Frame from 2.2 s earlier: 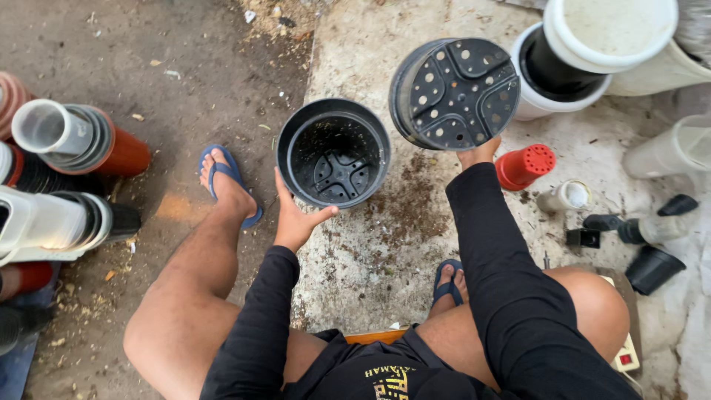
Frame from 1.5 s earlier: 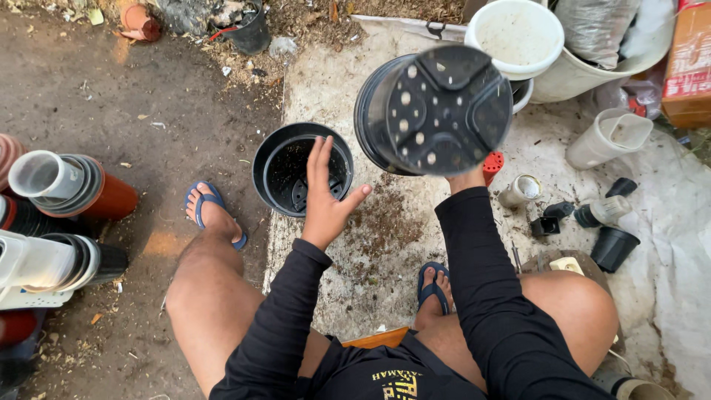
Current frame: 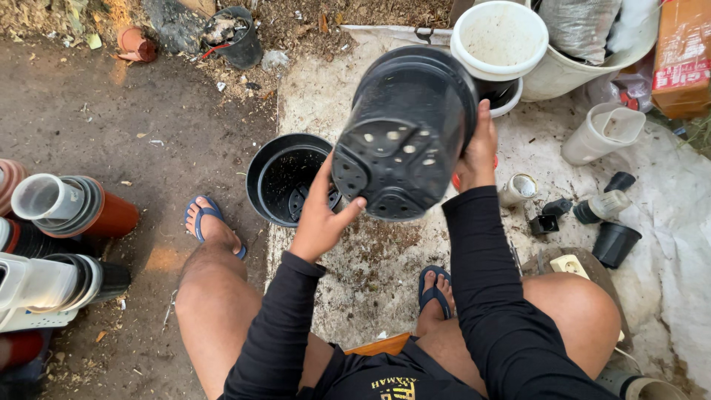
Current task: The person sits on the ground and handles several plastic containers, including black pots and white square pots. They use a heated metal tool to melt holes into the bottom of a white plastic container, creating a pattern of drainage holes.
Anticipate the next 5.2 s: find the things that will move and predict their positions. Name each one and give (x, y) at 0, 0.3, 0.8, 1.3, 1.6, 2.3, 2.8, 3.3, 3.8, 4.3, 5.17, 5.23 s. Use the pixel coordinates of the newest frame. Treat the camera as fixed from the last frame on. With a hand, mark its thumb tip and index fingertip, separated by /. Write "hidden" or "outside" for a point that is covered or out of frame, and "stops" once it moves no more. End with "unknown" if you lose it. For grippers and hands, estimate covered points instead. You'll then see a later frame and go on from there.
black round plastic pot: (404, 131) (427, 102) (419, 132) (411, 137) stops
black round plastic pot: (289, 180) (289, 180) (292, 180) (291, 184) (275, 209) (273, 216) (293, 229) (300, 237) (299, 237) (300, 150) (318, 166) (319, 168)
left hand: (363, 202)/(333, 150) (301, 181)/(276, 158) (259, 207)/(244, 201) (253, 209)/(246, 206) (226, 225)/(223, 224) (238, 254)/(228, 237) (300, 268)/(244, 237) (299, 275)/(248, 245) (300, 278)/(248, 250) (305, 290)/(265, 257) (273, 279)/(257, 262) (272, 278)/(257, 262)
right hand: (488, 106)/(465, 104) (463, 99)/(486, 104) (400, 172)/(407, 168) (314, 228)/(313, 218) (291, 249)/(292, 244) (281, 253)/(280, 249) (280, 251)/(284, 247) (275, 272)/(282, 267) (269, 276)/(279, 272) (339, 105)/(342, 112) (358, 155)/(348, 161) (361, 156)/(351, 163)

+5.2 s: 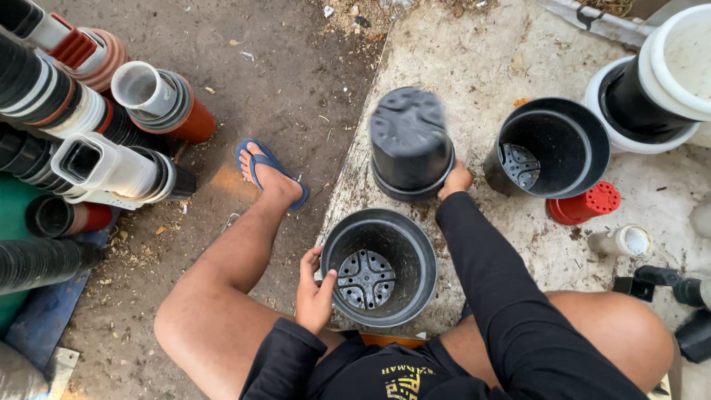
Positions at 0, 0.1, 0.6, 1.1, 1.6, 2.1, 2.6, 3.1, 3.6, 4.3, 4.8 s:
black round plastic pot: (411, 144) (411, 146) (432, 136) (587, 150) (556, 177) (556, 177) (556, 177) (556, 177) (556, 177) hidden hidden
black round pot with white label: (377, 267) (377, 269) (375, 274) (377, 287) (385, 289) (382, 275) (420, 154) (409, 148) (464, 157) (590, 177) (587, 213)
dirty black round pot: hidden hidden hidden hidden hidden (360, 331) (361, 290) (369, 277) (374, 274) (510, 153) (595, 151)
left hand: (334, 272)/(321, 246) (333, 270)/(322, 246) (327, 270)/(322, 247) (330, 275)/(330, 255) (335, 273)/(335, 254) (286, 262)/(306, 243) (323, 281)/(316, 258) (328, 268)/(327, 246) (333, 262)/(332, 240) (423, 147)/(434, 104) (555, 130)/(534, 100)
right hand: (463, 148)/(447, 149) (465, 150)/(449, 152) (489, 129)/(474, 124) (657, 136)/(687, 130) (486, 229)/(495, 215) (432, 316)/(434, 308) (484, 138)/(461, 135) (470, 157)/(449, 161) unknown

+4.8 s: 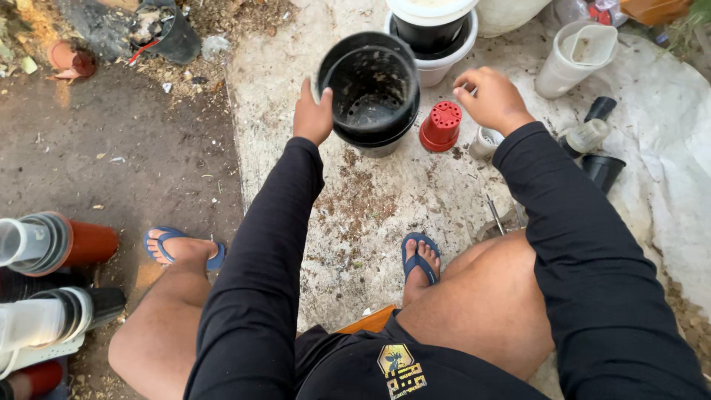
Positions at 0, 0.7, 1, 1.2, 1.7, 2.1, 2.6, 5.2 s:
black round pot with white label: (378, 133) (367, 140) (372, 97) (375, 98) (330, 87) (291, 162) (300, 134) hidden
dirty black round pot: (368, 87) (355, 77) (248, 69) (204, 127) (297, 188) hidden hidden hidden
left hand: (326, 88)/(304, 77) (308, 97)/(314, 105) (191, 106)/(208, 107) (161, 179)/(178, 175) (261, 197)/(272, 197) (237, 202)/(265, 195) (243, 178)/(264, 166) outside
right hand: (455, 91)/(457, 87) (399, 112)/(411, 104) (399, 113)/(401, 113) (414, 96)/(414, 105) (390, 102)/(381, 109) (321, 166)/(327, 155) (338, 141)/(335, 141) unknown

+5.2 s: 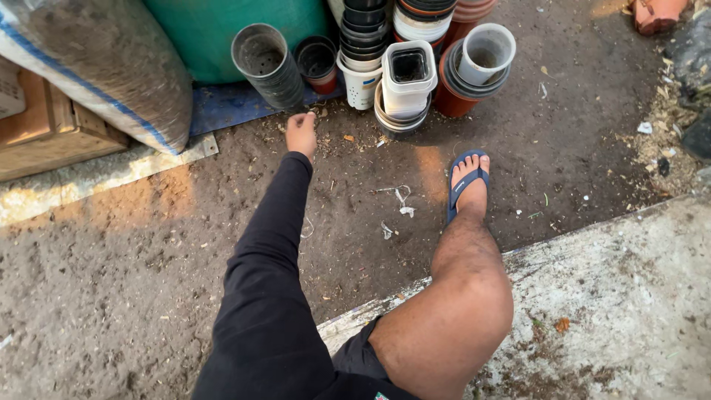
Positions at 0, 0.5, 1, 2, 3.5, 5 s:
stack of small round black pots: (402, 120) (393, 117) (443, 160) (581, 279) (558, 314) (556, 293)
white square plastic pot: (404, 103) (393, 98) (385, 128) (664, 363) (614, 388) outside
stack of white square pots: (409, 67) (394, 59) (387, 120) outside outside outside
left hand: (312, 109)/(307, 112) (366, 95)/(356, 102) (364, 139)/(359, 129) (618, 308)/(614, 262) (528, 330)/(573, 298) (534, 324)/(549, 260)

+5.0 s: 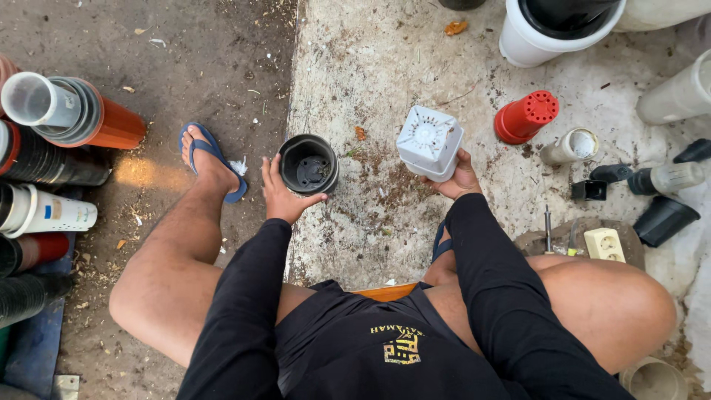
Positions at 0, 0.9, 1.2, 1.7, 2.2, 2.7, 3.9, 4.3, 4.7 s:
stack of small round black pots: (308, 164) (316, 177) stops
white square plastic pot: (429, 140) (388, 151) (366, 134) (293, 109) (295, 115) (347, 106) (337, 117) (328, 124) (328, 124)
white square plastic pot: hidden hidden hidden (400, 116) (427, 119) (437, 99) (430, 79) (417, 90) (360, 67)
stack of white square pots: (442, 169) (426, 141) (423, 130) (459, 123) (484, 124) (495, 105) (482, 101) (466, 112) (451, 127)
left hand: (326, 197)/(273, 156) (399, 179)/(360, 121) (367, 146)/(327, 99) (279, 120)/(243, 79) (234, 116)/(267, 79) (352, 113)/(341, 77) (346, 116)/(331, 81) (414, 86)/(395, 52) (367, 71)/(337, 26)
right hand: (461, 147)/(431, 134) (430, 142)/(404, 127) (424, 130)/(411, 107) (454, 120)/(450, 100) (485, 131)/(475, 103) (473, 110)/(486, 101) (471, 92)/(484, 84) (463, 100)/(465, 91) (472, 125)/(479, 125)

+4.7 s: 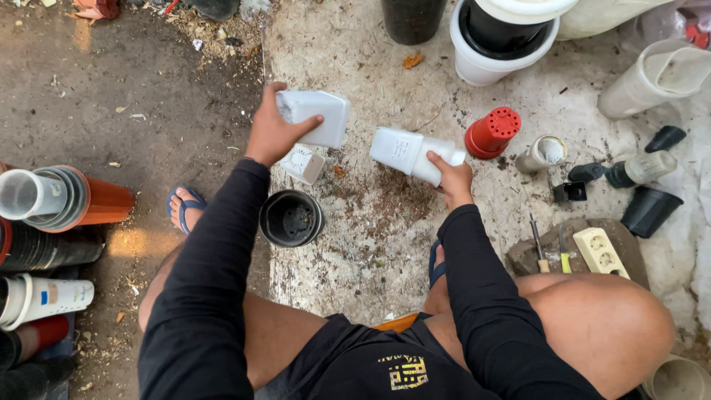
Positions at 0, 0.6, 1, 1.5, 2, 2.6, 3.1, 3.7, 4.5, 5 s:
white square plastic pot: (314, 118) (363, 132) (363, 147) (298, 139) (305, 143) (319, 166) (301, 152) (325, 111) (355, 123) (343, 128)
stack of white square pots: (416, 154) (440, 150) (434, 140) (438, 129) (430, 162) (402, 190) (413, 185) stops
left hand: (321, 121)/(288, 87) (378, 147)/(365, 120) (365, 140)/(344, 114) (259, 110)/(293, 109) (267, 113)/(303, 110) (272, 138)/(300, 119) (311, 191)/(262, 131) (242, 154)/(195, 91) (194, 160)/(144, 103) (198, 161)/(152, 105)
right hand: (430, 151)/(438, 150) (448, 148)/(462, 145) (449, 139)/(461, 137) (453, 133)/(457, 136) (412, 177)/(431, 174) (379, 211)/(404, 190) (349, 157)/(334, 144) (355, 107)/(331, 105) (369, 116)/(356, 117) (360, 118)/(346, 118)

